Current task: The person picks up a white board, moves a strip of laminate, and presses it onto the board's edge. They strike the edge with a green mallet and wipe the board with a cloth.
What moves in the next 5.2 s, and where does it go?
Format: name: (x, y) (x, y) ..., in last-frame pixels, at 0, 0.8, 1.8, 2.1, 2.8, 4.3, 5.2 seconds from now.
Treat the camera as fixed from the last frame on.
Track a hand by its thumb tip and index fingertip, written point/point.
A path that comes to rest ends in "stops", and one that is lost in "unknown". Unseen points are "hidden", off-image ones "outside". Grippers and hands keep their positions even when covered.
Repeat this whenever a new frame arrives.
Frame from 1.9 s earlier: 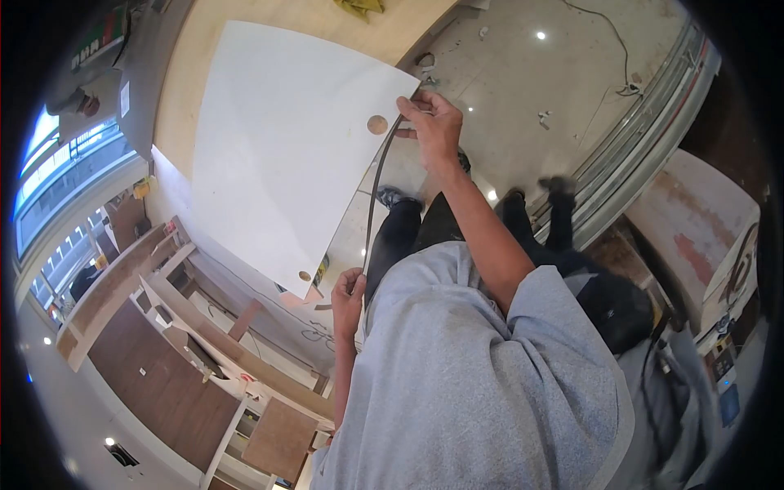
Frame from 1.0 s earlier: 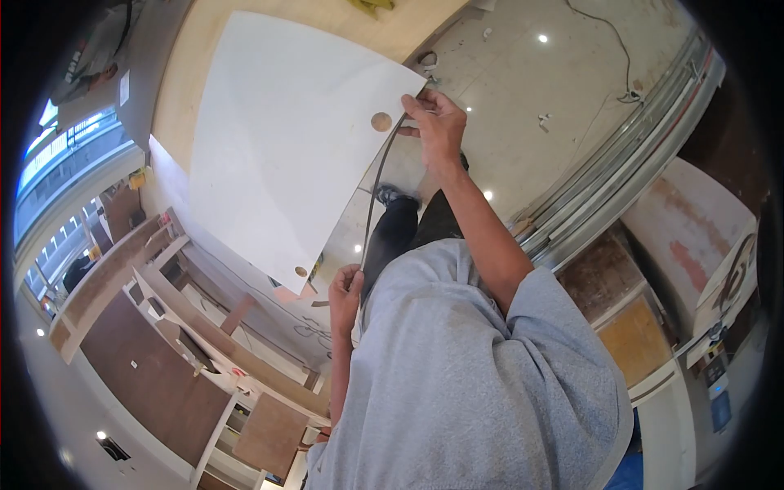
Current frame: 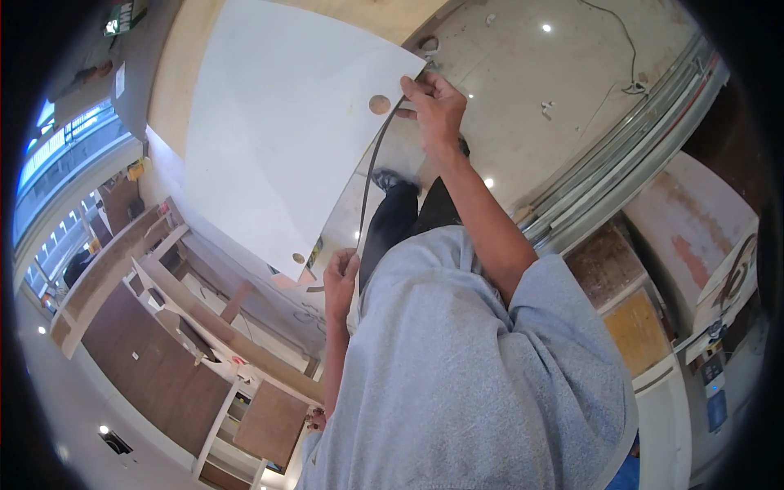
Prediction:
thin laminate edge strip: (370, 173) (370, 174) (363, 180) (360, 181) (359, 182) (357, 187) (361, 173)
left hand: (357, 257)/(354, 251) (358, 257)/(355, 252) (349, 254)/(347, 249) (346, 250)/(344, 245) stops
right hand: (404, 80)/(407, 78) (403, 81)/(406, 80) (385, 114)/(393, 98) (386, 113)/(393, 96) (384, 113)/(393, 98) (367, 142)/(374, 133) (376, 121)/(377, 127)

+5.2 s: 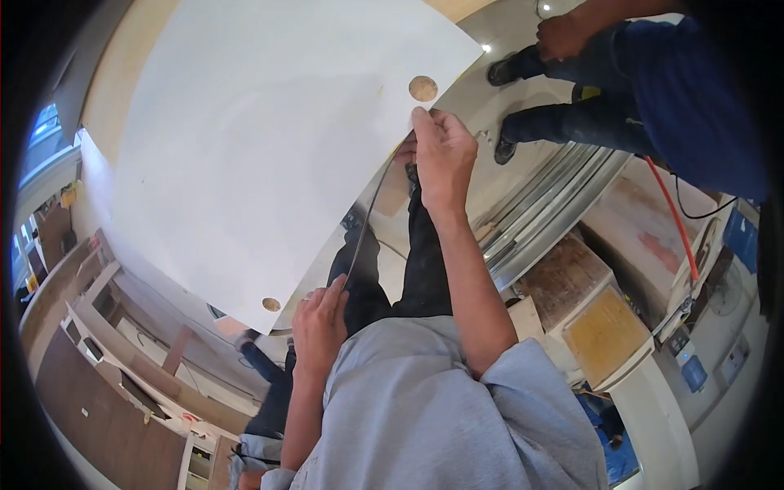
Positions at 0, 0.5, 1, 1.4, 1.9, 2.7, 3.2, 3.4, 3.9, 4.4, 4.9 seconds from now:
thin laminate edge strip: (381, 181) (376, 188) (374, 190) (369, 182) (353, 205) (349, 208) (339, 221) (339, 223) (337, 227) (329, 238) (321, 254)
left hand: (343, 296)/(342, 278) (338, 296)/(335, 279) (332, 311)/(335, 299) (312, 320)/(314, 311) (298, 316)/(301, 310) (296, 312)/(301, 306) (291, 317)/(298, 314) (294, 320)/(300, 316) (293, 327)/(299, 324) (292, 330)/(292, 323) (287, 333)/(285, 328)
right hand: (419, 110)/(412, 120) (414, 121)/(408, 122) (396, 140)/(400, 128) (397, 140)/(399, 129) (387, 151)/(396, 134) (389, 149)/(397, 133) (360, 195)/(366, 176) (355, 198)/(362, 179) (352, 199)/(360, 182) (332, 231)/(338, 218) (322, 246)/(328, 233)

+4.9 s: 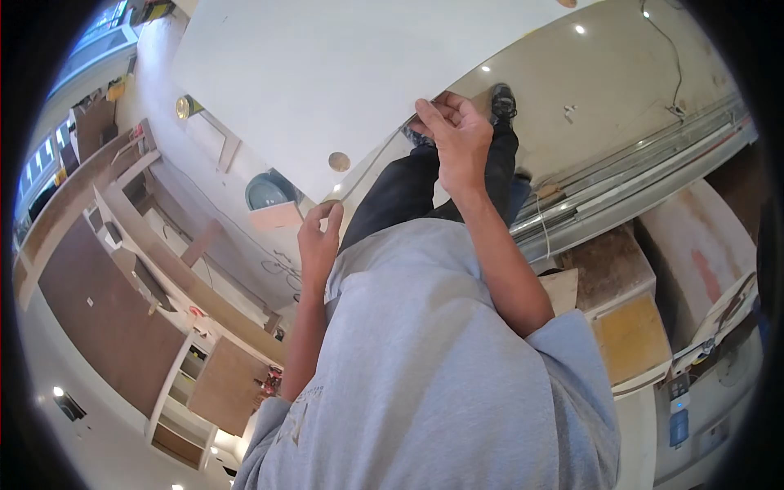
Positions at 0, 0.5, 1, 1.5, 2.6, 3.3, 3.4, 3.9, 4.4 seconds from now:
thin laminate edge strip: (410, 120) (408, 126) (409, 126) (416, 128) (448, 124) (436, 126) (436, 126) (447, 109) (440, 113)
left hand: (339, 207)/(336, 205) (334, 204)/(335, 203) (334, 201)/(335, 201) (331, 199)/(327, 199) (325, 201)/(328, 196) (287, 209)/(291, 198) (285, 207)/(288, 196) (291, 180)/(295, 165) (292, 184)/(305, 176)
right hand: (423, 100)/(430, 94) (411, 109)/(420, 102) (388, 133)/(401, 121) (373, 148)/(393, 129) (349, 173)/(374, 142) (310, 208)/(313, 195) (311, 210)/(315, 199) (320, 196)/(323, 183) (317, 203)/(320, 190)

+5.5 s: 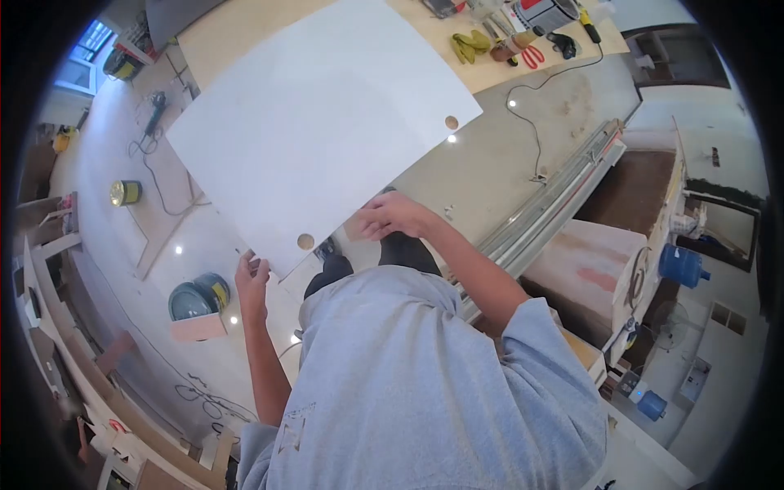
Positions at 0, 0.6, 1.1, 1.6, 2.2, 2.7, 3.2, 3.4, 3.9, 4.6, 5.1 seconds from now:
thin laminate edge strip: (368, 203) (392, 178) hidden hidden hidden hidden hidden hidden hidden hidden hidden
green mallet: hidden outside outside outside outside outside (375, 189) (398, 203) (521, 201) (466, 203) (486, 222)
left hand: (264, 260)/(254, 251) (264, 262)/(262, 253) (266, 181)/(263, 168) (388, 175)/(397, 192) (408, 169)/(392, 158) (384, 147)/(370, 132) (328, 220)/(303, 197) (341, 262)/(329, 257) (471, 273)/(450, 278) (307, 245)/(308, 241) (393, 155)/(408, 141)
right hand: (361, 210)/(363, 219) (489, 150)/(483, 157) (474, 40)/(472, 39) outside outside outside (465, 85)/(411, 125) (448, 102)/(409, 153) (509, 254)/(464, 214) (482, 173)/(482, 162) (490, 204)/(480, 211)

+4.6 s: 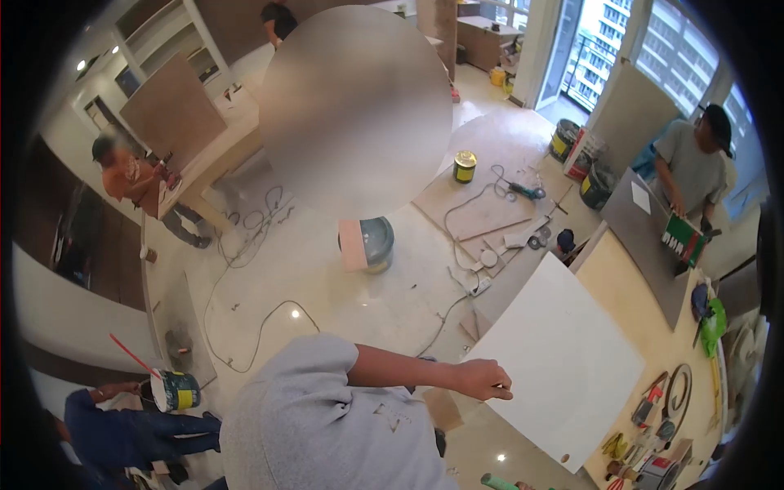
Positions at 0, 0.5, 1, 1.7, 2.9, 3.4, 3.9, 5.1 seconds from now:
green mallet: (500, 483) outside (533, 486) (537, 473) outside (542, 473) outside outside
white board with two holes: (561, 361) (561, 361) (561, 361) (561, 361) (561, 361) (561, 361) (547, 369) (540, 370)
left hand: (506, 398)/(503, 396) (545, 429)/(555, 435) (572, 446)/(585, 446) (571, 443)/(584, 445) (577, 447)/(587, 449) (574, 451)/(585, 454) (612, 366)/(625, 353) (621, 360)/(631, 334)
right hand: (525, 486)/(532, 484) outside (536, 482)/(530, 479) (536, 463)/(530, 464) outside (538, 464)/(533, 463) (531, 489)/(526, 485) (529, 487)/(523, 485)

